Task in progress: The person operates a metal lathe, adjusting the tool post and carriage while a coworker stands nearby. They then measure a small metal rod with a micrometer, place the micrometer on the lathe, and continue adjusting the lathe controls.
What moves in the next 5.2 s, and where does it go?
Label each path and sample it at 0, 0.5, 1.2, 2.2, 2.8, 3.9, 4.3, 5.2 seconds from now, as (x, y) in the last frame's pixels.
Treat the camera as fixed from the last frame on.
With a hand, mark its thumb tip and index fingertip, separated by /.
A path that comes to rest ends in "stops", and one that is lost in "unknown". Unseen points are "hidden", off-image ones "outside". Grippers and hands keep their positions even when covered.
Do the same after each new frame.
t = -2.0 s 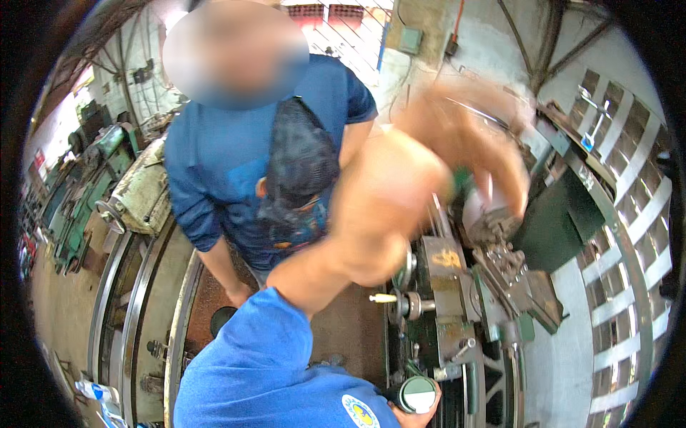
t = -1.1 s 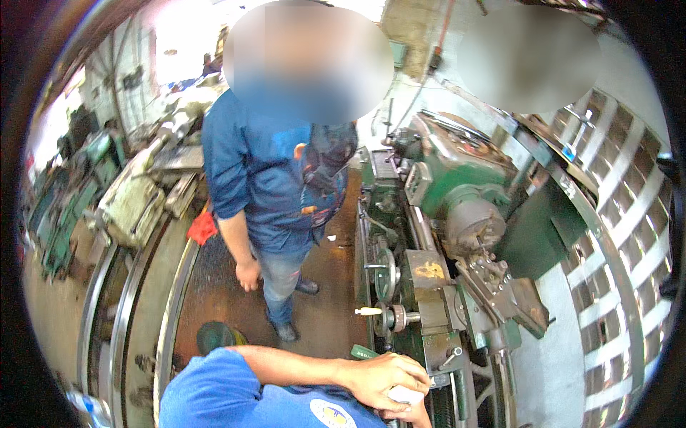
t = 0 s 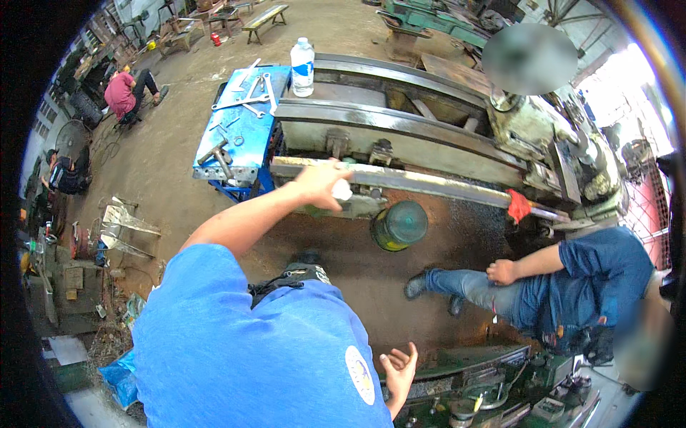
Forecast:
small green container with white top: (341, 190) (246, 129) hidden hidden hidden hidden hidden hidden
large silver carriage handwheel: (493, 394) (493, 394) (493, 394) (493, 394) (486, 399) (477, 395) stops
cross-slide wheel with cream handle: (464, 410) (464, 410) (464, 410) (464, 410) (455, 410) (454, 409) (452, 408) (448, 406)
left hand: (336, 208)/(348, 177) (250, 139)/(248, 121) (285, 114)/(299, 107) (412, 269)/(411, 269) (487, 392)/(502, 399) (487, 387)/(493, 395) stops
right hand: (381, 356)/(412, 343) (347, 289)/(365, 278) (338, 314)/(346, 320) (417, 385)/(422, 387) (445, 401)/(427, 411) stops

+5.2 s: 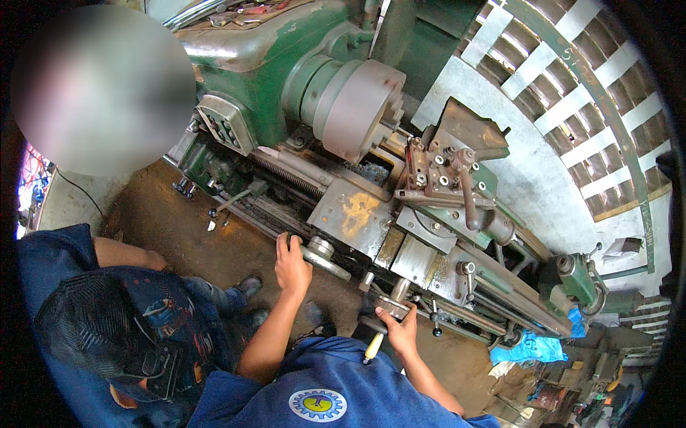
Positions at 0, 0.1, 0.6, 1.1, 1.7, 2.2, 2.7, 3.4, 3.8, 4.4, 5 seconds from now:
large silver carriage handwheel: (320, 261) (321, 262) (321, 262) (323, 262) (328, 258) (329, 260) (328, 259) (335, 258) (325, 241) (322, 238) (318, 254)
small dark brush: hidden hidden hidden hidden (429, 136) (419, 135) (415, 129) (414, 128) (413, 127) (416, 123) (409, 114)
left hand: (300, 262)/(298, 243) (300, 261)/(299, 242) (300, 260)/(299, 242) (302, 256)/(299, 241) (306, 255)/(299, 237) (305, 254)/(299, 236) (305, 255)/(298, 237) (309, 253)/(304, 241) (303, 242)/(297, 224) (303, 241)/(296, 223) (293, 248)/(288, 233)
right hand: (379, 309)/(401, 303) (379, 310)/(401, 303) (379, 309)/(400, 301) (408, 339)/(419, 298) (439, 123)/(428, 123) (433, 131)/(423, 128) (431, 138)/(410, 128) (434, 139)/(430, 134) (428, 128)/(419, 118) (419, 128)/(411, 118) (420, 124)/(414, 118)

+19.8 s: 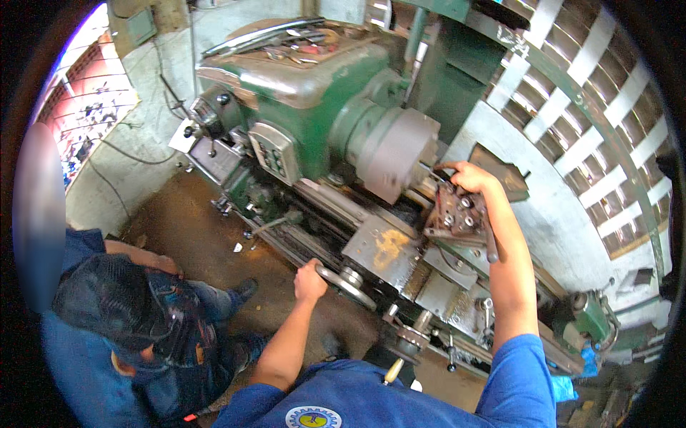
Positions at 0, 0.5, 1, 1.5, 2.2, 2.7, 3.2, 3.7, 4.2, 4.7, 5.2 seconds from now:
small dark brush: (441, 167) (455, 170) (455, 168) (455, 168) (456, 163) hidden hidden hidden hidden hidden hidden
small metal rod: hidden (310, 64) (307, 64) (294, 61) (281, 65) (356, 248) (238, 173) (246, 209) (236, 203) (237, 212) (291, 204)
micrometer: hidden (305, 36) (305, 36) (305, 36) (305, 36) (305, 36) (305, 36) (305, 36) (313, 40) (307, 25) (328, 8)
left hand: (317, 277)/(320, 266) (324, 278)/(321, 262) (316, 64)/(306, 61) (285, 62)/(280, 63) (256, 108)/(276, 98) (333, 285)/(349, 273) (206, 183)/(207, 181) (204, 193)/(201, 191) (199, 188)/(196, 189) (204, 194)/(203, 192) (265, 210)/(279, 211)
right hand: (453, 183)/(435, 168) (460, 174)/(455, 168) (457, 176)/(458, 168) (455, 174)/(457, 168) (458, 166)/(463, 162) (467, 156)/(474, 153) (410, 113)/(411, 103) (326, 45)/(335, 43) (324, 42)/(337, 43) (320, 29)/(327, 30) (362, 50)/(362, 38)

